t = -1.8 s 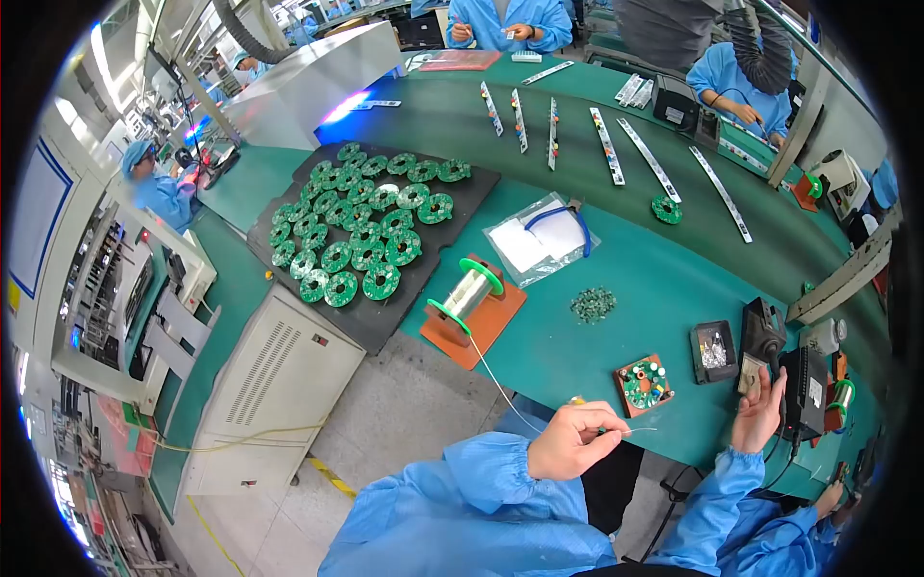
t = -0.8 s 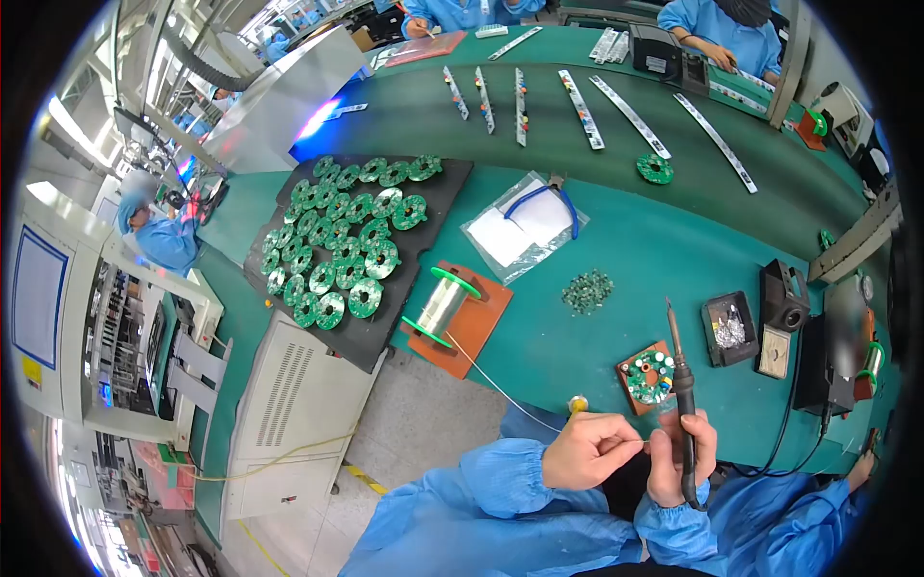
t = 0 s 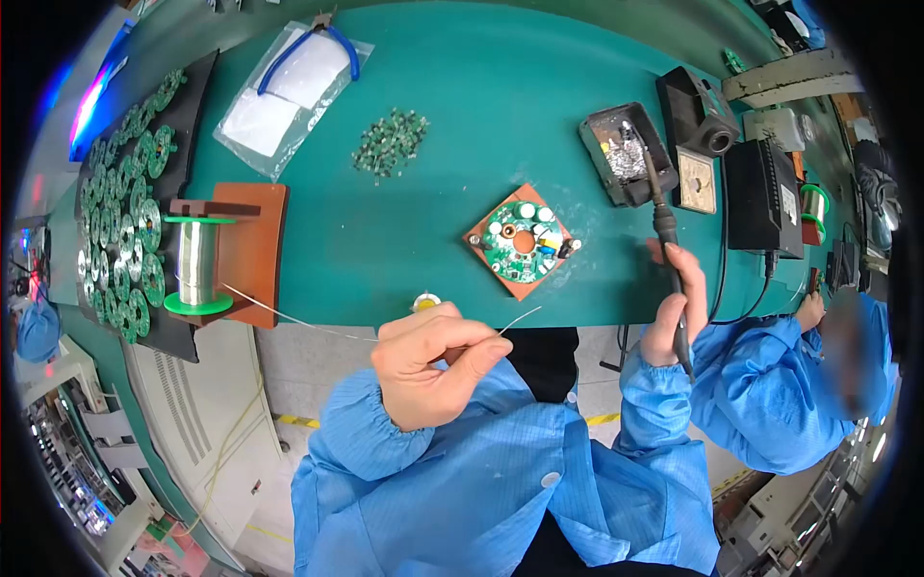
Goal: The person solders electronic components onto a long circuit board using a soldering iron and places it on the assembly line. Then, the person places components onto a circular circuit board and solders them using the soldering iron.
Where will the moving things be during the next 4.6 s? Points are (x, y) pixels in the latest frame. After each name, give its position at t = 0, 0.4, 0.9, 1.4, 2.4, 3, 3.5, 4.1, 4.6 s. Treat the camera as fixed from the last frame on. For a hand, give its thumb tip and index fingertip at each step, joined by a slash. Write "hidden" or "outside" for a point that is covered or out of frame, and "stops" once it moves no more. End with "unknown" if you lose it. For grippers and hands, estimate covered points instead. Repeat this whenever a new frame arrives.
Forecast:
soldering iron: (667, 238) (594, 282) (643, 268) (606, 241) (609, 264) (576, 321) (570, 321) (573, 318) (596, 321)
solder wire strand: (368, 339) (418, 343) (352, 331) (368, 332) (367, 329) (373, 329) (372, 332) (373, 332) (364, 326)
left hand: (503, 342)/(492, 344) (545, 361)/(553, 353) (464, 308)/(456, 309) (468, 291)/(458, 298) (465, 308)/(455, 310) (478, 301)/(466, 308) (481, 292)/(474, 298) (485, 287)/(479, 290) (478, 297)/(470, 300)
right hand: (677, 300)/(672, 249) (560, 347)/(600, 326) (631, 355)/(651, 293) (541, 315)/(596, 251) (597, 366)/(631, 287) (583, 354)/(594, 334) (574, 353)/(582, 334) (579, 348)/(585, 332) (599, 360)/(609, 337)

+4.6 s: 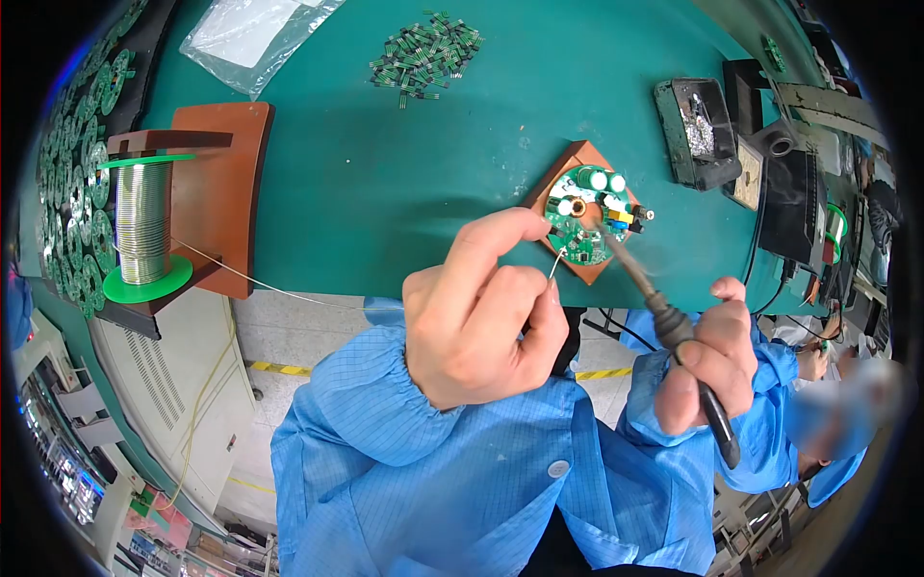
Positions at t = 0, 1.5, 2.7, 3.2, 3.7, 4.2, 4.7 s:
soldering iron: (673, 326) (656, 320) (652, 320) (649, 318) (731, 234) (657, 322) (648, 321)
solder wire strand: (378, 307) (336, 308) stops
left hand: (535, 277)/(531, 282) (503, 197)/(492, 201) (499, 202)/(491, 206) (498, 202)/(492, 204) (498, 208)/(491, 210) stops
right hand: (670, 372)/(685, 348) (660, 355)/(671, 341) (661, 367)/(665, 342) (657, 363)/(660, 341) (720, 273)/(740, 234) (664, 367)/(669, 343) (655, 366)/(657, 344)

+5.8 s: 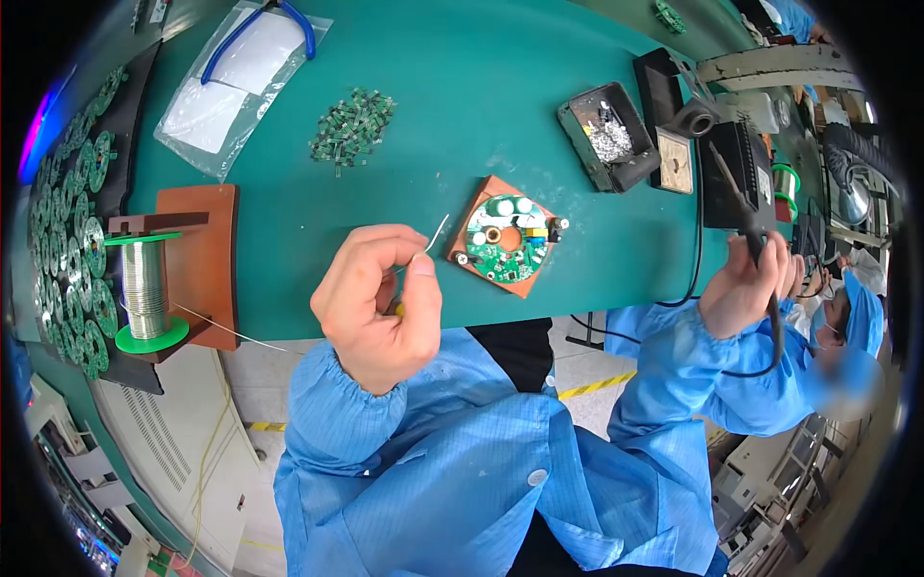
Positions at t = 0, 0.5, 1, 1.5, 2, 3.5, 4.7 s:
soldering iron: (754, 231) (711, 139) (707, 150) stops
solder wire strand: (296, 351) (304, 360) (314, 354) (350, 357) (346, 360) hidden hidden
round green circuit board with capacitors: (510, 238) (510, 238) (509, 239) (499, 240) (513, 237) (539, 135) (535, 119)
left hand: (419, 258)/(414, 260) (413, 255)/(411, 247) (405, 245)/(416, 228) (475, 265)/(454, 255) (471, 271)/(467, 239) (484, 88)/(514, 79) (532, 151)/(528, 69)
right hand: (769, 247)/(763, 223) (730, 153)/(710, 128) (563, 242)/(570, 212) (560, 247)/(572, 220) (557, 220)/(556, 191) (622, 122)/(621, 77) (569, 118)/(610, 100)

